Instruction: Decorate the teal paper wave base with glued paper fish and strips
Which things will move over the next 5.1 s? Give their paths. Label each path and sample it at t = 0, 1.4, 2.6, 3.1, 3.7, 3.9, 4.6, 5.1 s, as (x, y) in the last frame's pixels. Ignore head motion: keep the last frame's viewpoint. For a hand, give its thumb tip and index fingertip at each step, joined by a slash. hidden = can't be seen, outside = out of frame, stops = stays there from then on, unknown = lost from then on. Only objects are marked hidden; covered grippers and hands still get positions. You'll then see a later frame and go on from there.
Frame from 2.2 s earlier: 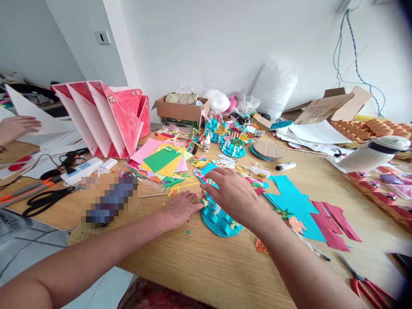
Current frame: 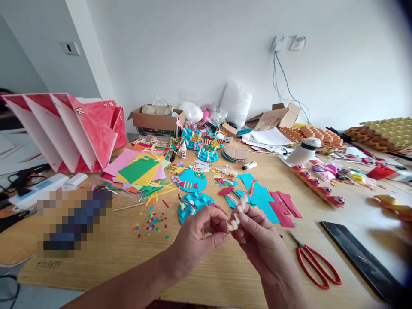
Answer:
orange dotted paper fish on cream spiral stem: (243, 203) (242, 210) (248, 221) (246, 212) (262, 200) (246, 182) (189, 180) (186, 182)
left hand: (229, 236)/(227, 228) (221, 233)/(218, 235) (223, 231)/(221, 225) (221, 233)/(221, 235) (195, 224)/(199, 215) (161, 193)/(166, 190) (186, 186)/(191, 180) (191, 186)/(186, 185)
right hand: (239, 213)/(239, 214) (228, 224)/(233, 223) (227, 227)/(230, 227) (225, 226)/(229, 227) (247, 210)/(250, 206) (237, 194)/(241, 195) (192, 189)/(195, 189) (189, 191)/(193, 191)

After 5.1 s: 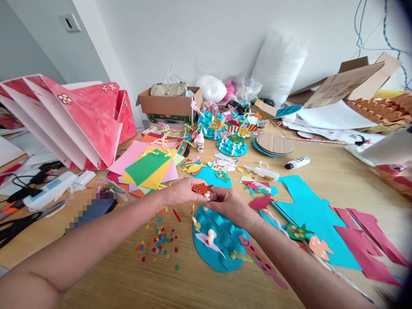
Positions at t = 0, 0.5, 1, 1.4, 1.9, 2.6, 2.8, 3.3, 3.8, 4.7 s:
orange dotted paper fish on cream spiral stem: (203, 190) (200, 198) (198, 202) (198, 203) (200, 201) (197, 200) (198, 201) (200, 201) (199, 201) (197, 203)
left hand: (209, 200)/(203, 197) (208, 207)/(204, 205) (206, 211)/(204, 207) (204, 211)/(203, 209) (205, 211)/(205, 206) (205, 211)/(209, 202) (201, 209)/(208, 195) (204, 211)/(207, 198) (208, 218)/(207, 199) (202, 216)/(207, 206)
right hand: (207, 205)/(212, 206) (206, 210)/(209, 211) (206, 211)/(208, 213) (207, 212)/(209, 213) (206, 213)/(209, 214) (210, 214)/(208, 208) (216, 213)/(213, 208) (207, 211)/(206, 205) (205, 207)/(206, 207) (324, 249)/(326, 257)

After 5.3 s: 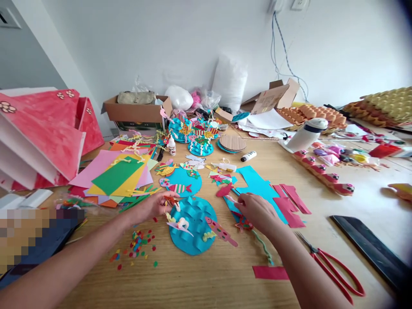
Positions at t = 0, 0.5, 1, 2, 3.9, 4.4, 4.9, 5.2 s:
red paper fish on pink spiral stem: (225, 191) (226, 180) (224, 173) (201, 173) (203, 192) (211, 192) (215, 180) (216, 177)
right hand: (238, 202)/(239, 207) (234, 190)/(239, 198) (208, 180)/(211, 181) (182, 190)/(186, 189) (192, 214)/(197, 213) (197, 214)/(201, 212) (202, 198)/(201, 198) (200, 194)/(201, 195)

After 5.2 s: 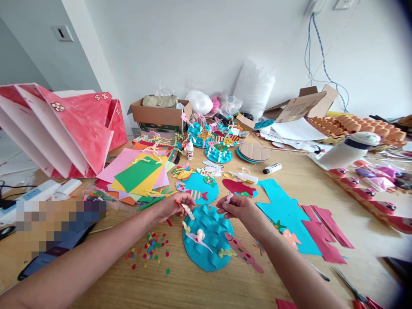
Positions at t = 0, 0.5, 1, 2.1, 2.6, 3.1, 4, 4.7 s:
red paper fish on pink spiral stem: (238, 189) (231, 210) (225, 217) (220, 225) (212, 225) (217, 222) (216, 223) hidden
left hand: (190, 209)/(194, 207) (190, 211)/(195, 208) (188, 214)/(194, 208) (188, 214)/(195, 208) (191, 212)/(195, 208) (189, 213)/(195, 208) (185, 215)/(196, 203) (182, 214)/(197, 203)
right hand: (220, 204)/(219, 206) (212, 225)/(213, 224) (211, 229)/(210, 229) (209, 229)/(208, 231) stops

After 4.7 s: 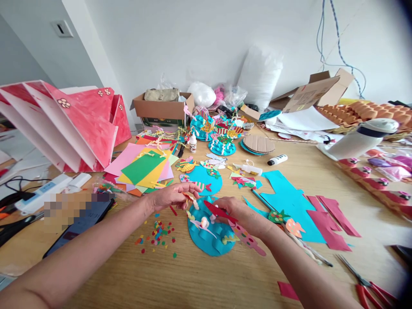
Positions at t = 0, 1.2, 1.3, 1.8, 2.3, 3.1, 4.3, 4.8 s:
green dotted paper fish on white spiral stem: (278, 218) (278, 218) (278, 218) (278, 218) (278, 217) (292, 213) (281, 190) (286, 189)
left hand: (187, 204)/(201, 193) (188, 201)/(201, 194) (189, 200)/(201, 194) (187, 194)/(199, 192) (189, 193)/(199, 193) (191, 191)/(200, 192) stops

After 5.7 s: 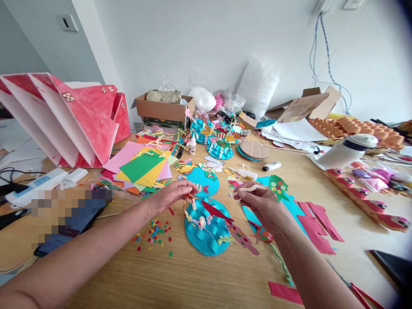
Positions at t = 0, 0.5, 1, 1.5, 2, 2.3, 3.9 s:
green dotted paper fish on white spiral stem: (277, 188) (220, 167) (212, 170) (213, 172) (221, 168) (247, 169) (245, 221)
left hand: (193, 189)/(197, 191) (193, 188)/(195, 190) (194, 189)/(195, 193) (197, 188)/(197, 194) (198, 189)/(198, 193) (197, 188)/(199, 190) (189, 199)/(198, 194)
right hand: (236, 192)/(239, 193) (192, 181)/(196, 180) (192, 183)/(198, 186) (196, 184)/(202, 185) (196, 181)/(202, 184) (218, 185)/(223, 187) (231, 222)/(229, 227)

